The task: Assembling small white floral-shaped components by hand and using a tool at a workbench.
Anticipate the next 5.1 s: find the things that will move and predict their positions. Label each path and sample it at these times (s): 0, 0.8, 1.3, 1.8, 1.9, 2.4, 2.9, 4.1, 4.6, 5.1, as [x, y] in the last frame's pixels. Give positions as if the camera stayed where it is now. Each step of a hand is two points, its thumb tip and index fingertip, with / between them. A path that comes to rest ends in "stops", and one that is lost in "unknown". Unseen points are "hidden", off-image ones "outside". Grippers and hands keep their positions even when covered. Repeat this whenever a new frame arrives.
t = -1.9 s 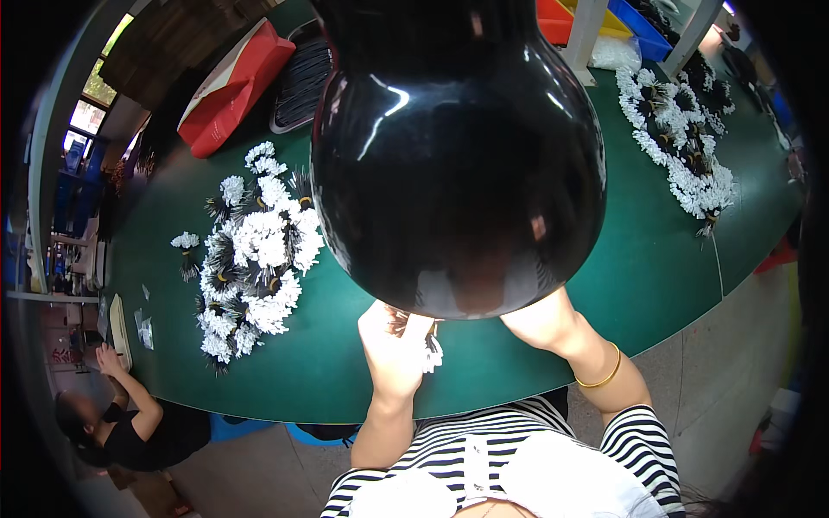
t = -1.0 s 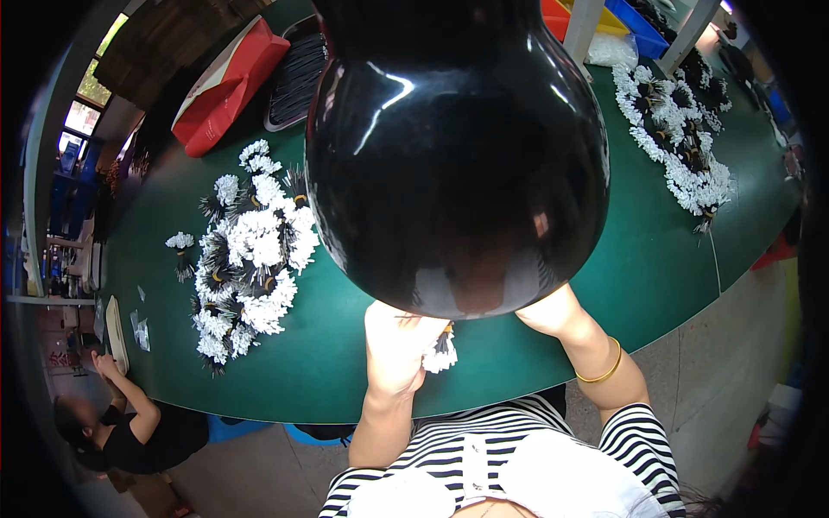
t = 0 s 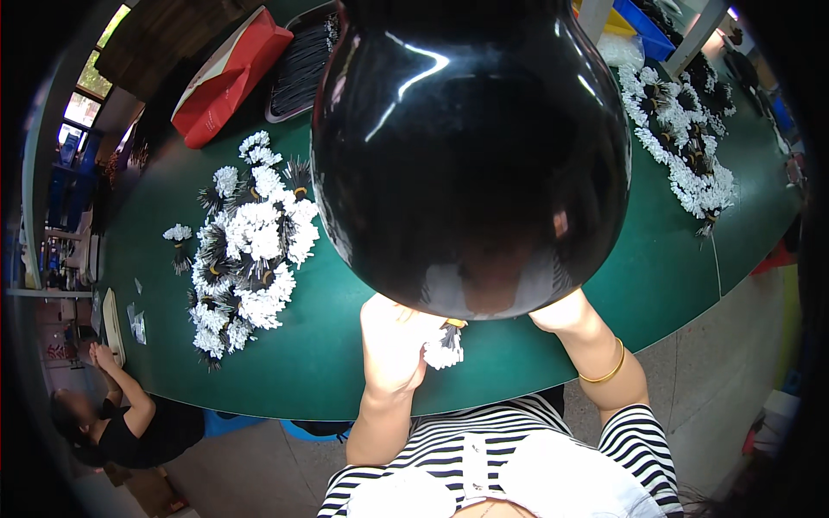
left hand: [436, 307]/[440, 295] [418, 301]/[429, 286] [443, 302]/[440, 281] [452, 299]/[444, 269] [455, 304]/[448, 275] [438, 302]/[444, 284] [431, 296]/[427, 279] [438, 296]/[418, 284] [429, 308]/[410, 287] [432, 303]/[427, 291]
right hand: [474, 270]/[468, 268] [464, 265]/[466, 246] [475, 286]/[465, 262] [476, 278]/[468, 270] [470, 285]/[462, 273] [476, 286]/[467, 259] [470, 285]/[471, 274] [467, 290]/[461, 274] [467, 288]/[463, 274] [481, 270]/[478, 250]

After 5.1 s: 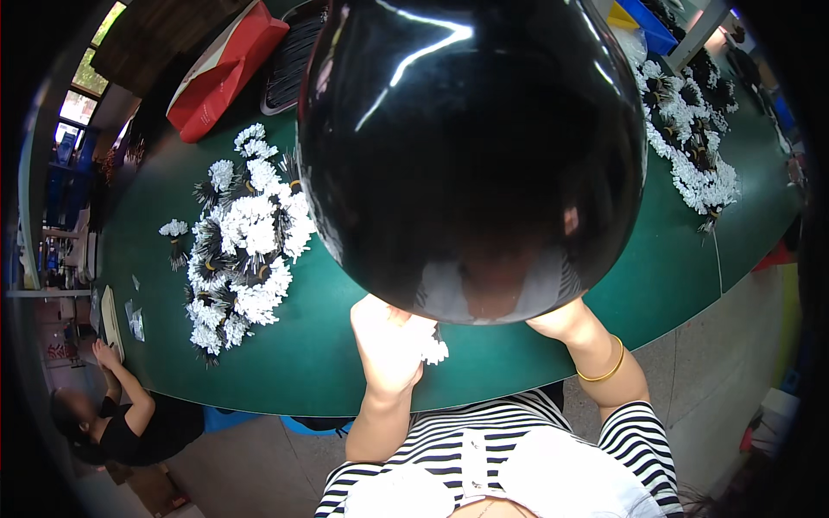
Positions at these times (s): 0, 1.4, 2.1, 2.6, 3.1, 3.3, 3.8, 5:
left hand: [430, 297]/[425, 285] [450, 312]/[449, 283] [452, 308]/[452, 289] [433, 315]/[420, 267] [427, 298]/[426, 284] [429, 297]/[424, 279] [430, 304]/[424, 287] [425, 295]/[413, 281]
right hand: [481, 264]/[477, 243] [473, 279]/[469, 264] [459, 282]/[456, 270] [476, 285]/[467, 275] [477, 275]/[484, 272] [471, 278]/[476, 273] [476, 273]/[478, 267] [467, 282]/[465, 276]

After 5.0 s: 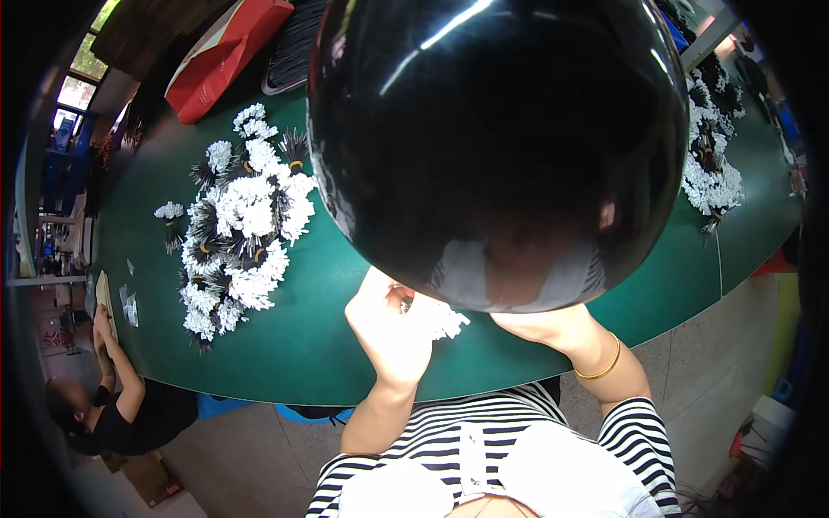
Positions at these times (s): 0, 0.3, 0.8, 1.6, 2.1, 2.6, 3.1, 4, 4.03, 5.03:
bundle of black wires with white connectors: [447, 320] [451, 322] [413, 314] [452, 324] [451, 335] [446, 337] [456, 340] [446, 335] stops
left hand: [432, 281]/[420, 266] [438, 285]/[425, 264] [440, 292]/[413, 268] [443, 288]/[422, 283] [420, 298]/[416, 276] [420, 308]/[407, 255] [456, 293]/[456, 260] [417, 297]/[396, 261] [419, 301]/[394, 261] [423, 314]/[395, 266]
right hand: [477, 270]/[475, 263] [474, 272]/[477, 263] [480, 269]/[473, 255] [481, 273]/[473, 263] [480, 276]/[485, 278] [488, 261]/[487, 250] [478, 263]/[480, 245] [480, 268]/[481, 260] [478, 270]/[479, 262] [476, 275]/[477, 268]

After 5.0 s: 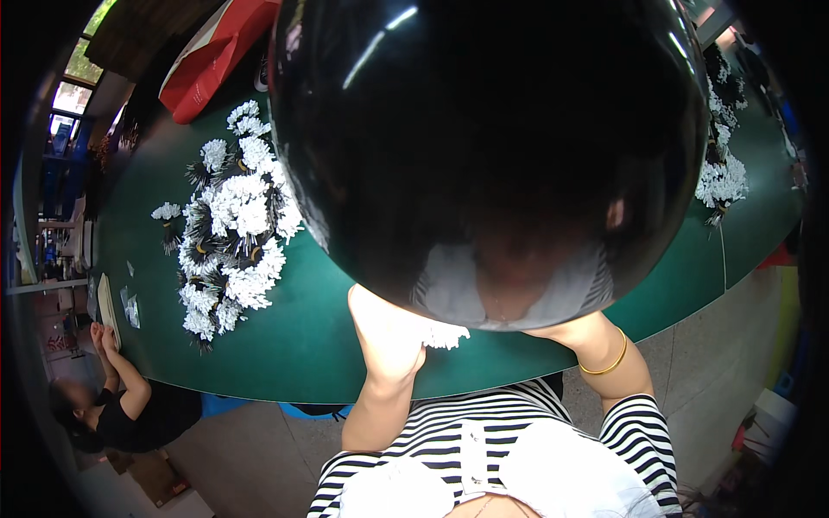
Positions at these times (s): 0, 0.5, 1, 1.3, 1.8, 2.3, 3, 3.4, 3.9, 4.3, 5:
bundle of black wires with white connectors: [444, 334] [444, 335] [450, 340] [448, 339] [450, 334] [439, 332] [428, 339] [425, 340] [430, 345] [442, 343] [449, 329]
left hand: [418, 312]/[389, 264] [430, 297]/[396, 238] [422, 282]/[413, 261] [420, 289]/[398, 258] [429, 287]/[420, 262] [427, 289]/[433, 275] [406, 276]/[422, 291] [407, 281]/[431, 277] [409, 302]/[430, 294] [439, 309]/[446, 273] [444, 291]/[447, 266]
right hand: [470, 272]/[471, 264] [474, 261]/[474, 254] [475, 268]/[473, 257] [477, 268]/[472, 254] [475, 262]/[471, 254] [480, 265]/[476, 259] [487, 273]/[484, 265] [479, 275]/[477, 268] [479, 290]/[476, 276] [486, 248]/[482, 230] [468, 264]/[467, 259]

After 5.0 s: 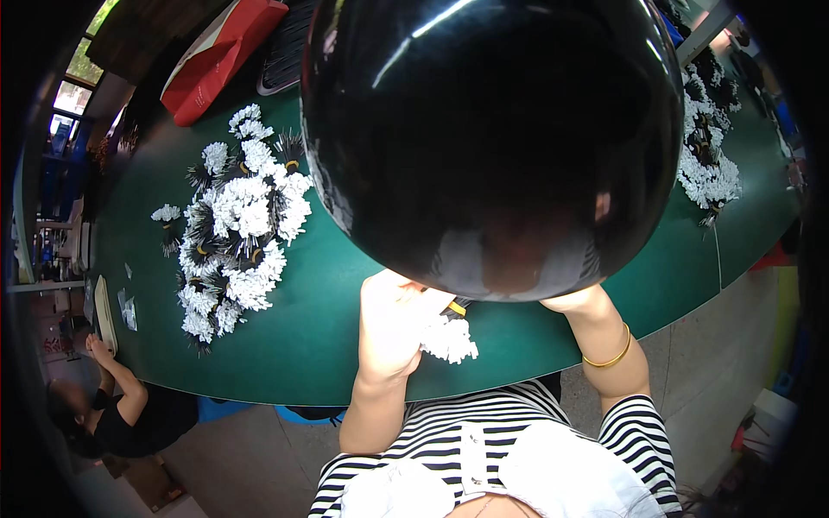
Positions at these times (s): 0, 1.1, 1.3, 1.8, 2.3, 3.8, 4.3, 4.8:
bundle of black wires with white connectors: [449, 328] [440, 312] [437, 311] [434, 314] [438, 316] stops
left hand: [445, 290]/[447, 266] [432, 277]/[436, 255] [430, 272]/[434, 257] [428, 277]/[432, 255] [426, 277]/[428, 253] [432, 274]/[432, 255] [433, 286]/[424, 261] [422, 280]/[424, 274]
right hand: [468, 263]/[467, 260] [475, 240]/[477, 230] [489, 242]/[498, 236] [471, 265]/[471, 257] [477, 263]/[474, 254] [475, 262]/[477, 256] [473, 262]/[470, 253] [481, 264]/[478, 254]

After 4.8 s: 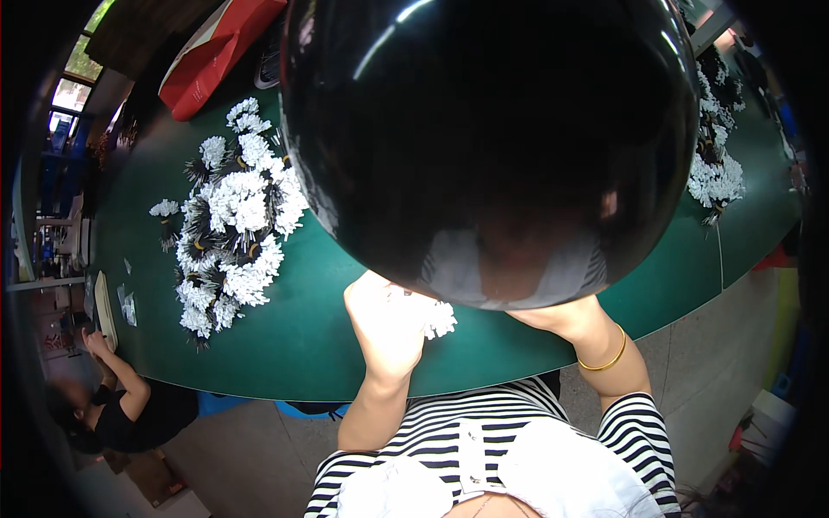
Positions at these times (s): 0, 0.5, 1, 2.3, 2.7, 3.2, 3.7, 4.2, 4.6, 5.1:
bundle of black wires with white connectors: [438, 317] [439, 318] [438, 325] [431, 318] [435, 312] [435, 300] [452, 319] [456, 332] [447, 330] [448, 337]
left hand: [419, 276]/[422, 270] [413, 275]/[418, 284] [405, 275]/[406, 271] [412, 277]/[421, 254] [388, 260]/[402, 251] [456, 282]/[448, 254] [425, 272]/[438, 247] [417, 276]/[441, 254] [398, 269]/[422, 247] [403, 282]/[421, 261]
right hand: [479, 260]/[476, 250] [480, 259]/[478, 254] [472, 264]/[470, 258] [487, 234]/[479, 217] [465, 254]/[461, 243] [521, 208]/[510, 209] [468, 282]/[466, 248] [471, 278]/[467, 257] [478, 246]/[470, 242] [469, 268]/[468, 253]

